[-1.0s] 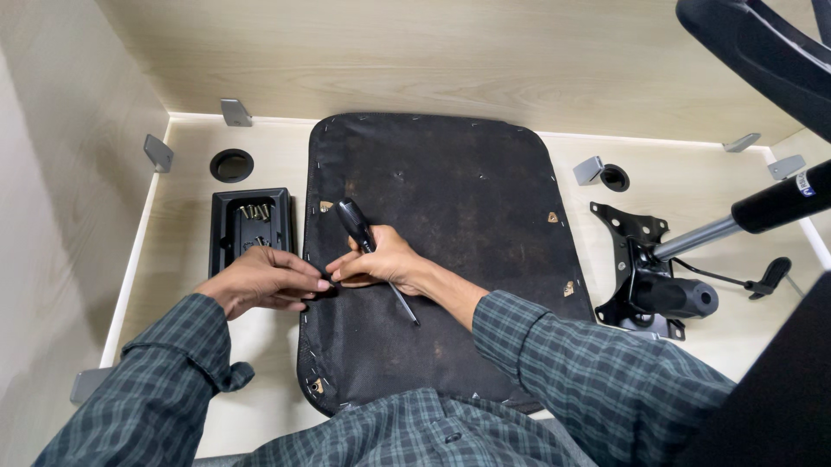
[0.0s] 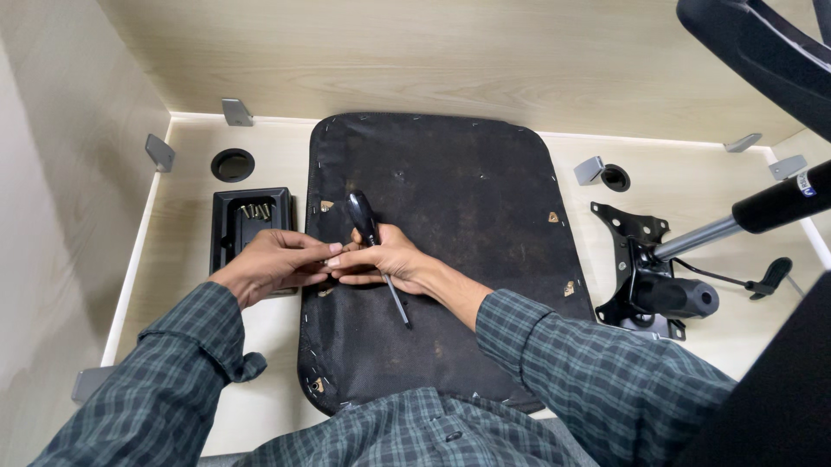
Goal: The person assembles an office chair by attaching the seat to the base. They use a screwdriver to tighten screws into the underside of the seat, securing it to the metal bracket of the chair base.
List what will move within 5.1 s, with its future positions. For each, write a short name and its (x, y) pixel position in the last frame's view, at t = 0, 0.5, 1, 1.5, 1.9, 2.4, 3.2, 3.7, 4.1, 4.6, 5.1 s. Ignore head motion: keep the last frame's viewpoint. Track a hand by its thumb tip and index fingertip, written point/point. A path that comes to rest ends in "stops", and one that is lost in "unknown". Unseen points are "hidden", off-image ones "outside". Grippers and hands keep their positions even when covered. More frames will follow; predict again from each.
black-handled screwdriver: (378, 256) (394, 245) (384, 243) (388, 242) (373, 251) (374, 254) (371, 243) (375, 249) (375, 248) (386, 224) (345, 220)
small metal screw: (345, 248) (350, 233) (345, 234) (340, 234) (325, 253) (323, 249) (322, 272) (310, 271) (314, 277) (321, 281) (321, 281)
left hand: (333, 248)/(330, 259) (322, 239)/(328, 231) (339, 227)/(344, 232) (300, 220)/(301, 230) (301, 233)/(296, 229) (323, 254)/(329, 247) (311, 266)/(316, 264) (315, 275)/(312, 267) (320, 285)/(313, 275) (326, 286)/(320, 279) (328, 286)/(322, 277)
right hand: (339, 260)/(359, 248) (358, 232)/(375, 225) (343, 240)/(361, 230) (343, 238)/(371, 228) (330, 257)/(356, 242) (334, 251)/(354, 242) (355, 205)/(363, 237) (365, 237)/(373, 237) (365, 237)/(372, 238) (382, 206)/(387, 210) (327, 232)/(337, 213)

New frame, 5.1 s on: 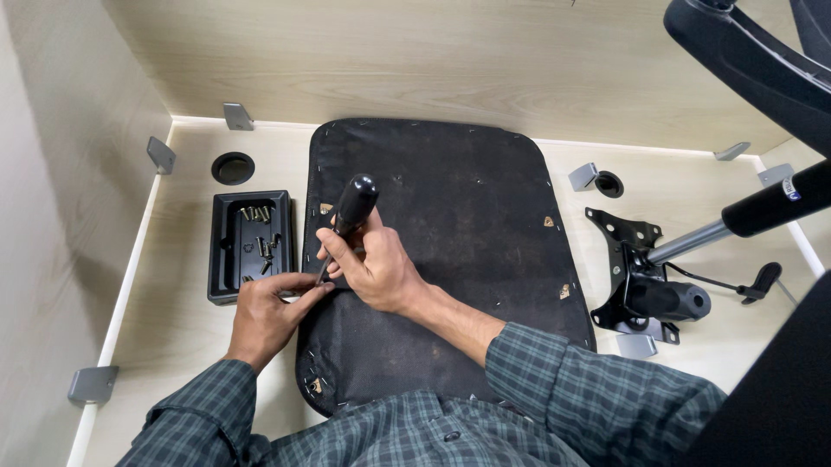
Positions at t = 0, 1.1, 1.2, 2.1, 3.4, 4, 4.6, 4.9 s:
black-handled screwdriver: (344, 226) (300, 244) (299, 243) (302, 240) (314, 254) (328, 238) (331, 239) (330, 230)
right hand: (325, 237)/(336, 218) (288, 265)/(309, 244) (288, 264)/(309, 243) (286, 263)/(312, 244) (293, 277)/(301, 260) (317, 264)/(315, 245) (300, 257)/(316, 243) (312, 252)/(310, 226)

